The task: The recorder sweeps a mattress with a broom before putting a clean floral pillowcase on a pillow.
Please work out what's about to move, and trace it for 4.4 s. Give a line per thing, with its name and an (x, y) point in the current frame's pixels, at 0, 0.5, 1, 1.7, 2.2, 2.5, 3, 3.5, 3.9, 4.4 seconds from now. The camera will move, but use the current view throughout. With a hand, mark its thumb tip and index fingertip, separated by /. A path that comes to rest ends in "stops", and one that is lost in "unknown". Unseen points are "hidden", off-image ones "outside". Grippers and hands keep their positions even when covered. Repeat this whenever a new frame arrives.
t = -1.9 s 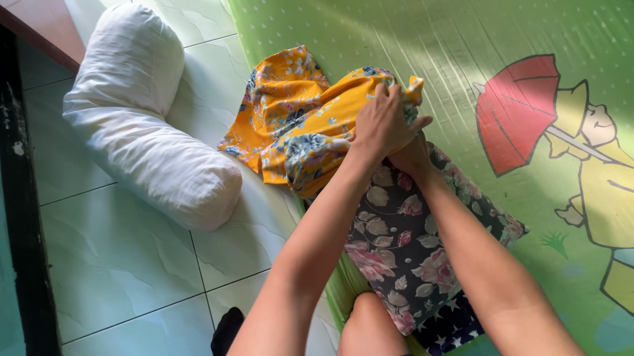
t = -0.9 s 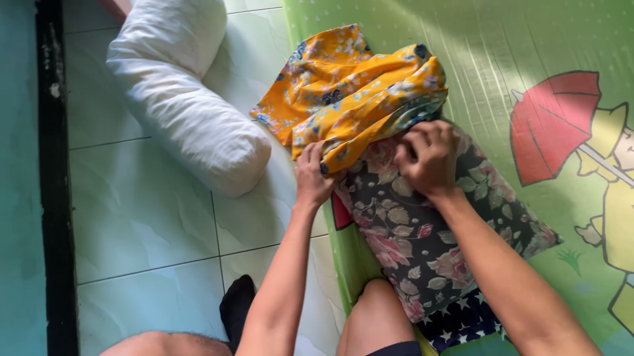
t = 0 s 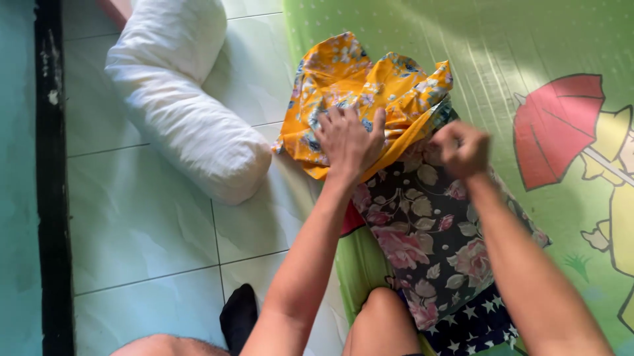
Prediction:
yellow floral pillowcase: (362, 94) (339, 109) (339, 110) (340, 123) (360, 117) (356, 117) (345, 132) (341, 109) (319, 116) (335, 140)
dark rose-patterned pillow: (431, 213) (435, 220) (431, 220) (426, 214) (429, 216) (440, 210) (434, 204) (417, 208) (417, 213) (417, 215)
left hand: (385, 116)/(358, 116) (421, 101)/(414, 94) (417, 95)/(418, 90) (424, 142)/(427, 142) (332, 194)/(326, 175) (329, 183)/(335, 163) (361, 212)/(349, 193) (414, 98)/(404, 86) (376, 100)/(375, 97) (428, 165)/(422, 168)
right hand: (432, 134)/(433, 138) (403, 143)/(413, 131) (411, 129)/(413, 116) (409, 125)/(411, 128) (397, 164)/(409, 153) (360, 197)/(352, 169) (347, 192)/(338, 169) (424, 118)/(428, 113) (377, 142)/(388, 113) (425, 161)/(426, 161)

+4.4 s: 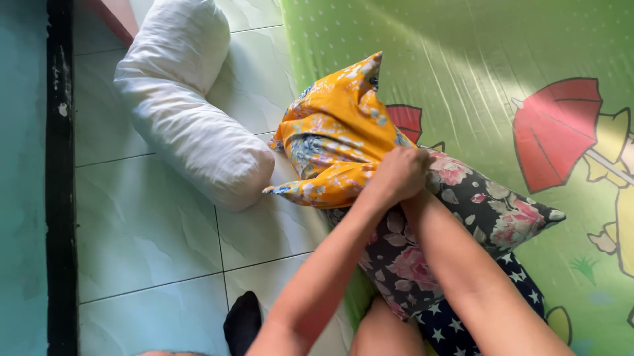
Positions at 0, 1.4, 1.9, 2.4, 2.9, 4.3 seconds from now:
yellow floral pillowcase: (339, 136) (340, 110) (346, 116) (346, 109) (342, 117) (322, 104)
dark rose-patterned pillow: (421, 213) (413, 196) (426, 198) (422, 189) (419, 180) (401, 202)
left hand: (431, 158)/(425, 162) (367, 157)/(333, 124) (348, 195)/(336, 168) (341, 165)/(337, 164) (352, 180)/(355, 176) (387, 103)/(384, 102)
right hand: (428, 159)/(429, 159) (400, 131)/(404, 121) (353, 208)/(353, 179) (347, 187)/(347, 159) (342, 181)/(341, 162) (382, 153)/(382, 118)

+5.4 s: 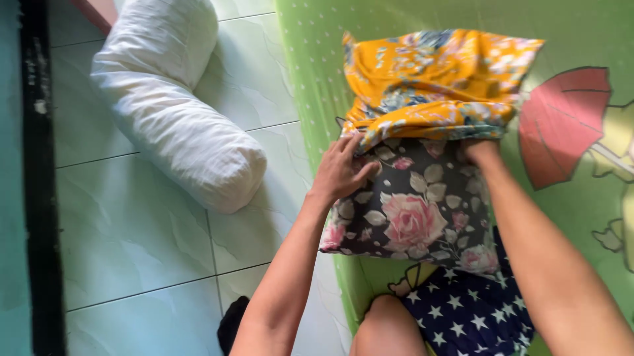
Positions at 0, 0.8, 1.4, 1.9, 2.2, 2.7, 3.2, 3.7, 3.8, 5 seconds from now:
yellow floral pillowcase: (436, 84) (405, 84) (405, 82) (404, 82) (409, 74) (401, 81) (407, 72) (401, 74) (409, 69) (421, 90)
dark rose-patterned pillow: (416, 173) (402, 173) (409, 169) (411, 165) (412, 161) (397, 175) (403, 160) (391, 158) (397, 159) (399, 194)
left hand: (375, 162)/(360, 131) (327, 141)/(325, 133) (376, 154)/(371, 150) (358, 153)/(361, 144) (332, 149)/(329, 138) (402, 158)/(393, 130) (375, 119)/(366, 118) (367, 124)/(356, 119) (411, 156)/(381, 106) (403, 121)/(406, 110)
right hand: (452, 127)/(451, 118) (405, 147)/(417, 137) (403, 129)/(411, 115) (387, 148)/(390, 138) (434, 134)/(428, 119) (436, 121)/(435, 115) (454, 143)/(461, 139) (453, 123)/(454, 120) (461, 111)/(461, 113) (460, 96)/(459, 102)

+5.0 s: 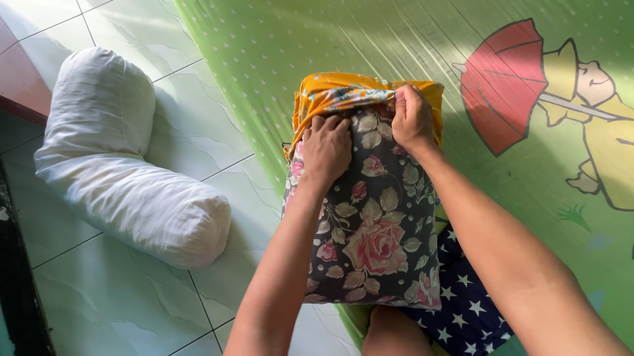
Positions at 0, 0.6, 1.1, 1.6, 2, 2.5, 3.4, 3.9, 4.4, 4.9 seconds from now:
yellow floral pillowcase: (359, 95) (368, 111) (369, 112) (369, 124) (374, 122) (364, 123) (361, 128) (356, 134) (342, 122) (354, 124)
dark rose-patterned pillow: (367, 203) (366, 207) (363, 204) (367, 212) (361, 213) (354, 207) (365, 220) (373, 202) (370, 205) (371, 215)
left hand: (348, 131)/(348, 120) (301, 127)/(293, 118) (311, 133)/(314, 115) (350, 175)/(356, 169) (310, 165)/(307, 145) (426, 163)/(433, 154) (304, 176)/(304, 167) (332, 198)/(325, 194) (310, 206)/(300, 199) (361, 213)/(347, 207)
right hand: (396, 91)/(398, 96) (370, 150)/(379, 151) (330, 165)/(328, 148) (328, 144)/(330, 139) (353, 169)/(360, 167) (374, 181)/(386, 163) (313, 196)/(331, 173) (329, 181)/(331, 160) (336, 201)/(343, 175) (385, 174)/(403, 153)

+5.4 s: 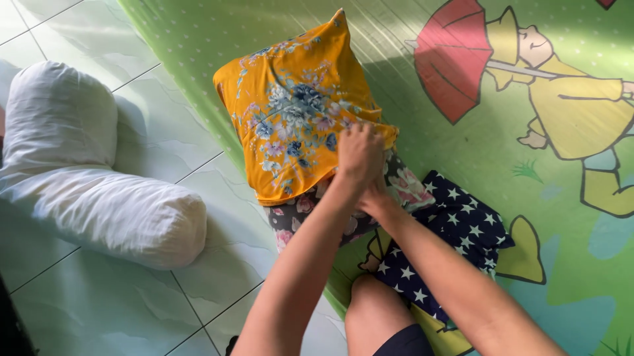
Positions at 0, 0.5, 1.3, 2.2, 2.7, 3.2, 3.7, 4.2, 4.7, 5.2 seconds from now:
yellow floral pillowcase: (299, 111) (305, 106) (302, 94) (367, 80) (365, 72) (354, 98) (357, 104) (357, 106) (354, 116) (360, 122)
dark rose-patterned pillow: (332, 193) (340, 193) (357, 178) (369, 152) (362, 158) (380, 168) (365, 189) (362, 198) (373, 214) (394, 195)
left hand: (381, 151)/(378, 139) (322, 174)/(311, 170) (325, 166)/(321, 157) (386, 201)/(370, 146) (358, 224)/(362, 158) (376, 191)/(371, 150) (282, 167)/(303, 151) (297, 182)/(302, 171) (289, 193)/(292, 196) (296, 187)/(304, 175)
right hand: (333, 178)/(344, 148) (336, 161)/(339, 158) (334, 139)/(342, 120) (438, 172)/(433, 180) (364, 117)/(375, 95) (336, 187)/(337, 188) (341, 145)/(345, 149) (312, 139)/(308, 132) (322, 194)/(328, 191) (330, 207)/(324, 211)

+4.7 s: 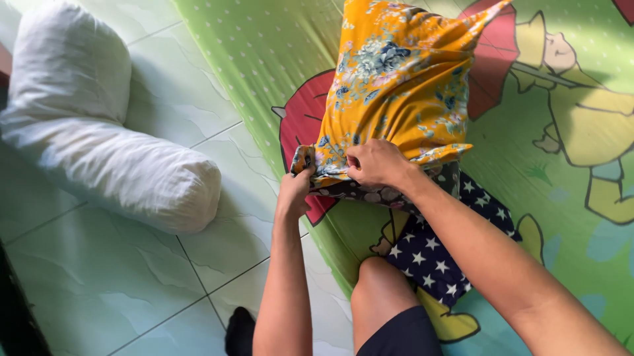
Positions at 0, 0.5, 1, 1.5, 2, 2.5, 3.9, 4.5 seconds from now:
yellow floral pillowcase: (398, 89) (400, 97) (382, 102) (381, 112) (397, 80) (401, 80) (383, 117) (382, 109)
dark rose-patterned pillow: (396, 193) (417, 177) (403, 187) (405, 203) (432, 126) (427, 114) (374, 119) (373, 111)
left hand: (312, 165)/(313, 170) (320, 160)/(327, 150) (297, 160)/(330, 161) (267, 155)/(282, 151) (412, 132)/(398, 107) (405, 109)/(399, 121) (304, 179)/(325, 169) (281, 151)/(304, 140)
right hand: (350, 167)/(355, 165) (348, 184)/(341, 187) (361, 155)/(337, 147) (386, 192)/(374, 191) (389, 147)/(408, 133) (388, 143)/(404, 135) (420, 191)/(407, 170) (445, 174)/(427, 162)

